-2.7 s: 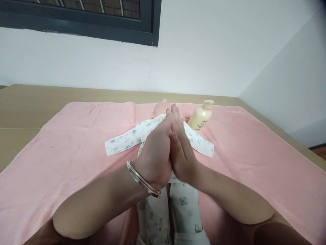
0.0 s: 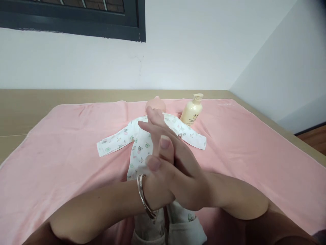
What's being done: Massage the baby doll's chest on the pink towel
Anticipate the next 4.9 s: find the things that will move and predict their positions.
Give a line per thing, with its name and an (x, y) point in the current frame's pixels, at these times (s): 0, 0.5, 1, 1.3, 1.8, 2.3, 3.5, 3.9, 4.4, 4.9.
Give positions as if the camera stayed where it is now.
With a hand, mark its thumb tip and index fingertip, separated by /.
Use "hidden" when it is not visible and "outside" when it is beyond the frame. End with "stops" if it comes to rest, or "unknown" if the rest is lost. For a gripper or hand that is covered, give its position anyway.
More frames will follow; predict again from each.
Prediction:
right hand: (146, 158)/(135, 121) (162, 112)/(156, 106) (160, 123)/(162, 117) (156, 131)/(153, 121) (156, 132)/(151, 123) (160, 129)/(162, 120) (158, 124)/(163, 113) (155, 129)/(160, 117) (157, 130)/(160, 118) (155, 133)/(158, 118)

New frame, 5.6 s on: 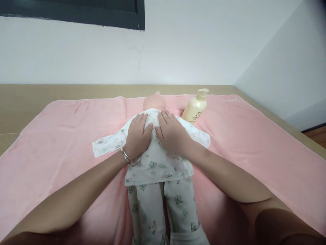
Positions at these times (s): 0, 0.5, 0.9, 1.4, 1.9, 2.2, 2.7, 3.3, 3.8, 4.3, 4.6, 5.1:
left hand: (150, 123)/(149, 115) (151, 127)/(151, 116) (151, 130)/(149, 118) (149, 128)/(149, 117) (148, 124)/(150, 125) (150, 124)/(150, 117) (150, 123)/(151, 120) (151, 126)/(150, 116) (152, 128)/(151, 116) (152, 130)/(153, 115) (153, 128)/(151, 115) (151, 122)/(150, 114)
right hand: (156, 128)/(158, 115) (158, 126)/(160, 115) (158, 122)/(161, 113) (158, 124)/(161, 112) (159, 123)/(159, 121) (159, 123)/(159, 118) (157, 128)/(158, 117) (157, 128)/(158, 117) (161, 132)/(159, 117) (163, 132)/(158, 118) (160, 126)/(158, 117) (156, 123)/(158, 115)

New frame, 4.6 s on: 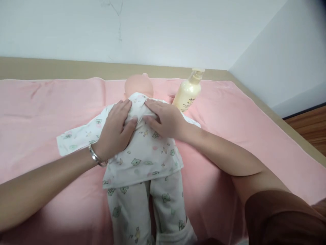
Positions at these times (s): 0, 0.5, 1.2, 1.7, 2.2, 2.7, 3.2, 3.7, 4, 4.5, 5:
left hand: (134, 118)/(133, 103) (132, 112)/(132, 101) (136, 117)/(134, 105) (137, 121)/(136, 107) (130, 112)/(130, 101) (137, 122)/(137, 108) (133, 120)/(134, 107) (135, 122)/(139, 119) (132, 115)/(133, 104) (136, 122)/(134, 107) (137, 122)/(136, 108)

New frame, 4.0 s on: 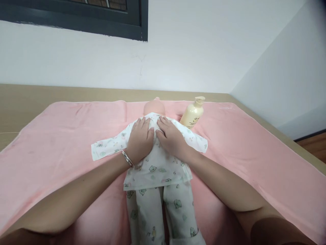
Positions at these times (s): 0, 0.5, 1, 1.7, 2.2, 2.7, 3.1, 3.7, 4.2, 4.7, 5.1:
left hand: (151, 129)/(151, 121) (155, 135)/(153, 123) (156, 135)/(154, 124) (153, 130)/(152, 120) (155, 133)/(153, 122) (152, 128)/(152, 120) (152, 128)/(152, 120) (151, 131)/(152, 122) (153, 132)/(150, 122) (153, 131)/(151, 122) (151, 129)/(152, 123)
right hand: (158, 131)/(155, 122) (158, 130)/(156, 120) (159, 127)/(158, 123) (158, 128)/(159, 117) (158, 128)/(158, 120) (156, 131)/(157, 119) (156, 132)/(156, 119) (155, 129)/(157, 118) (156, 130)/(160, 120) (157, 129)/(158, 121) (157, 136)/(157, 125)

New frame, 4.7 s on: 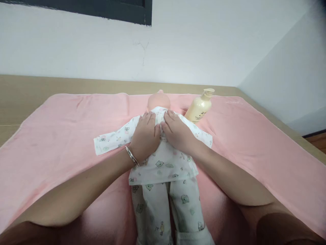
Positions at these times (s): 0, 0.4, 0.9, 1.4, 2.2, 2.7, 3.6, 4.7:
left hand: (158, 125)/(155, 115) (156, 123)/(156, 116) (154, 121)/(154, 114) (155, 122)/(155, 114) (153, 127)/(154, 116) (153, 127)/(154, 116) (166, 116)/(171, 108) (188, 113)/(192, 113)
right hand: (162, 123)/(162, 115) (162, 130)/(162, 118) (160, 134)/(160, 121) (164, 125)/(160, 112) (163, 126)/(159, 114) (162, 125)/(159, 114) (213, 87)/(215, 73) (203, 89)/(195, 94)

